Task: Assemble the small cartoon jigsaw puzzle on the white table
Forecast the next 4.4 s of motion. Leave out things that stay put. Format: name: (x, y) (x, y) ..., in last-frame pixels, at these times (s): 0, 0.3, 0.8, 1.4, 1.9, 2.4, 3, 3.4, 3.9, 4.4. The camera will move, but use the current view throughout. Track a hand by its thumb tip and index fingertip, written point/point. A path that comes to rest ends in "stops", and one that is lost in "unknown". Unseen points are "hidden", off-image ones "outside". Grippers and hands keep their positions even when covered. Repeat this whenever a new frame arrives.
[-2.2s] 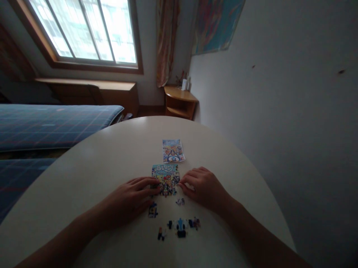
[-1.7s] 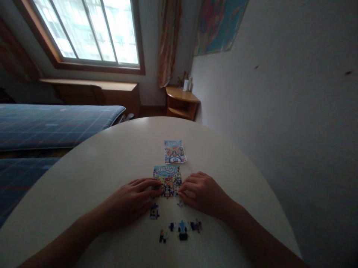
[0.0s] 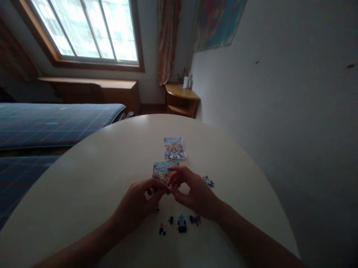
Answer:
dark blue puzzle piece: (167, 190) (165, 181) (167, 181) (166, 187) (166, 186) hidden hidden hidden hidden hidden
left hand: (164, 189)/(166, 190) (163, 183)/(164, 183) (164, 187)/(164, 182) (162, 187)/(165, 185) (161, 187)/(164, 186) (162, 199)/(172, 192) stops
right hand: (171, 191)/(167, 171) (168, 188)/(165, 177) (170, 181)/(165, 180) (168, 192)/(165, 182) (171, 193)/(168, 184) (180, 194)/(181, 184) (182, 193)/(178, 184) (180, 194)/(177, 185) stops

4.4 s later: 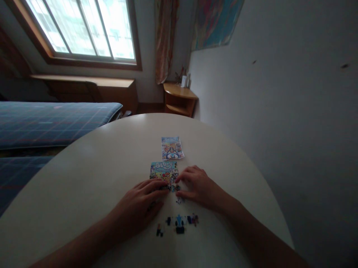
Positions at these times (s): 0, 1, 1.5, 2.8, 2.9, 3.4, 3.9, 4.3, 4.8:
left hand: (160, 199)/(171, 193) (160, 200)/(171, 193) (159, 200)/(171, 192) (159, 199)/(170, 193) (157, 197)/(168, 192) (139, 190)/(142, 189) stops
right hand: (177, 194)/(176, 184) (178, 192)/(176, 186) (178, 193)/(175, 189) (204, 175)/(202, 176) (208, 174)/(206, 174) (207, 181)/(207, 180) (201, 189)/(199, 176) (212, 184)/(207, 177) (204, 177)/(202, 177)

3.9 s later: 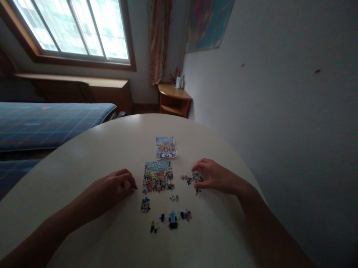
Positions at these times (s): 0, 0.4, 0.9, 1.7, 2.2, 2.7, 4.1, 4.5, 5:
blue and black strip of joined puzzle pieces: (174, 219) (174, 219) (174, 219) (174, 219) (174, 219) (174, 219) (162, 198) stops
pale lavender puzzle piece: (175, 198) (175, 198) (175, 198) (175, 198) (175, 198) (175, 198) (175, 192) (176, 192) (178, 191)
left hand: (132, 187)/(134, 188) (132, 187)/(134, 186) (133, 188)/(135, 189) (135, 187)/(137, 188) (138, 187)/(142, 184) (157, 240)/(176, 222) (152, 215)/(161, 206) (155, 219)/(166, 209) (151, 215)/(160, 211)
right hand: (194, 186)/(192, 174) (204, 181)/(200, 174) (197, 175)/(196, 175) (184, 180)/(185, 180) (185, 181)/(182, 178) (185, 180)/(183, 179) (178, 198)/(178, 195) (179, 194)/(178, 193) (174, 205)/(172, 194)

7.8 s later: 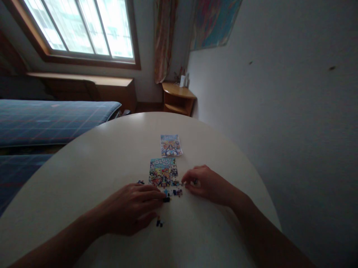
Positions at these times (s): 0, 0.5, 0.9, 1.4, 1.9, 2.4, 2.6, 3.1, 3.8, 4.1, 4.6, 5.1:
pale lavender puzzle piece: (182, 185) (178, 186) (173, 188) (174, 188) (172, 188) (174, 188) (177, 187) (175, 185) (174, 188) (182, 191) (192, 187) (192, 187)
left hand: (155, 213)/(165, 207) (156, 212)/(166, 207) (157, 213)/(165, 210) (156, 214)/(166, 210) (158, 215)/(166, 212) (158, 217)/(168, 213) (158, 216)/(169, 213) (158, 215)/(167, 213) (149, 188)/(159, 183) (147, 187)/(157, 181) (143, 186)/(151, 184) (149, 199)/(162, 189)
right hand: (188, 186)/(183, 184) (181, 187)/(177, 187) (175, 188)/(172, 190) (178, 188)/(175, 189) (177, 187)/(173, 190) (175, 189)/(175, 189) (179, 188)/(178, 188) (175, 185)/(174, 185) (177, 190)/(176, 189) (184, 193)/(182, 192) (185, 189)/(180, 181) (171, 212)/(164, 187)

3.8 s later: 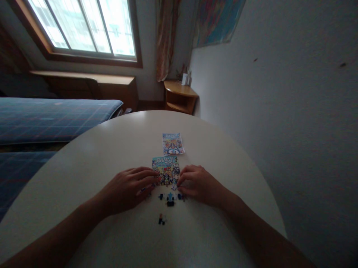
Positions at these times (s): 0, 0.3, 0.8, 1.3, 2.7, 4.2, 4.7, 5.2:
pale lavender puzzle piece: (176, 187) (184, 190) (194, 186) stops
left hand: (152, 186)/(161, 182) (149, 185)/(159, 179) (145, 185)/(153, 182) (151, 198)/(164, 187) (142, 191)/(144, 188) (140, 178)/(143, 180) (148, 187)/(150, 188) (153, 187)/(157, 187)
right hand: (179, 189)/(178, 188) (186, 192)/(185, 191) (187, 188)/(182, 180) (173, 210)/(166, 186) (197, 179)/(195, 179) (208, 170)/(208, 171) (206, 179)/(204, 178) (200, 179)/(192, 172)

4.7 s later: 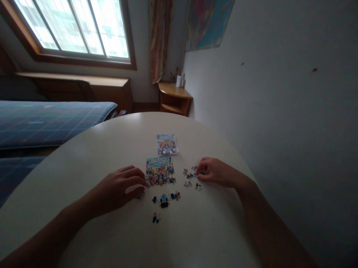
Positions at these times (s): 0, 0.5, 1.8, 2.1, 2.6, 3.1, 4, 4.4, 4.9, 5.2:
white and blue patterned puzzle piece: (197, 173) (194, 174) (163, 184) (162, 185) (162, 185) (162, 186) (162, 183) (160, 180) (157, 182) (158, 183)
left hand: (142, 187)/(145, 188) (148, 187)/(152, 186) (159, 184)/(161, 185) (159, 186)/(159, 187) (159, 188)/(160, 188) (157, 188)/(158, 189) (157, 184)/(160, 185) (155, 180)/(157, 183) (151, 181)/(156, 182) (152, 184)/(156, 185)
right hand: (199, 177)/(197, 176) (193, 177)/(186, 170) (166, 189)/(164, 185) (165, 189)/(164, 187) (166, 189)/(164, 186) (165, 189)/(164, 186) (165, 189)/(163, 186) (160, 184)/(161, 182) (161, 186)/(157, 185) (163, 191)/(158, 183)

